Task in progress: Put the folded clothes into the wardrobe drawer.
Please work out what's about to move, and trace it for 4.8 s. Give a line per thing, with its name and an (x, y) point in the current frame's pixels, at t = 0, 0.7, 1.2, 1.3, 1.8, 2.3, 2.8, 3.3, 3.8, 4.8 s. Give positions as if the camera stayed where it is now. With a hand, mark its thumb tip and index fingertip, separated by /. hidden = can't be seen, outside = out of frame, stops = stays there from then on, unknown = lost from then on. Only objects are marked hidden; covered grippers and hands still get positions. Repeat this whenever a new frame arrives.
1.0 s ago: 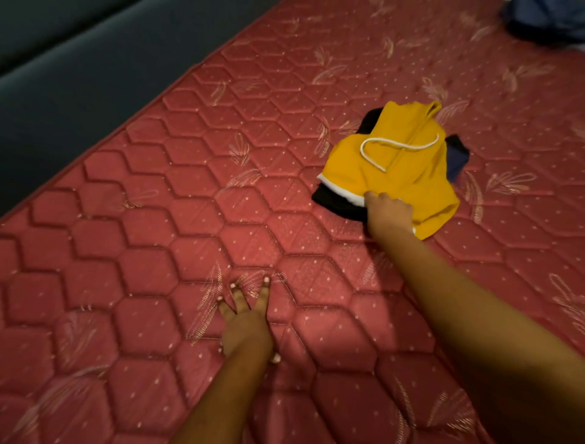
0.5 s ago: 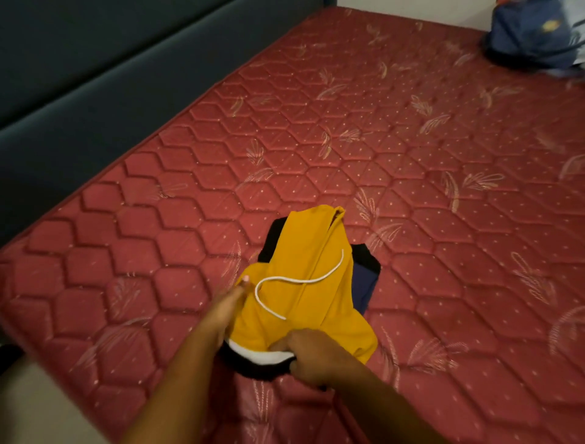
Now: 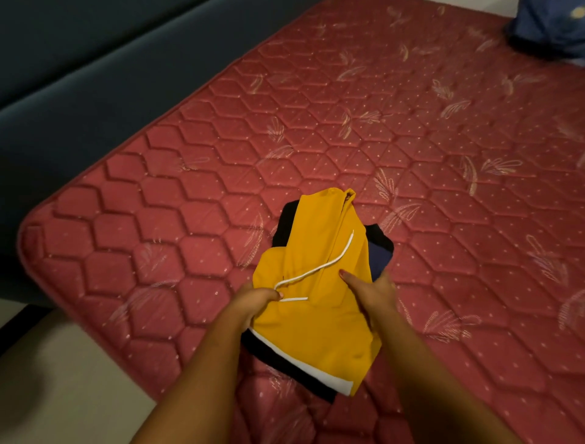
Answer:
stack of folded clothes with yellow shorts on top: (317, 291) (158, 430) outside hidden hidden outside outside stops
left hand: (283, 296)/(273, 287) outside unknown
right hand: (335, 271)/(373, 269) (158, 414)/(167, 377) outside unknown

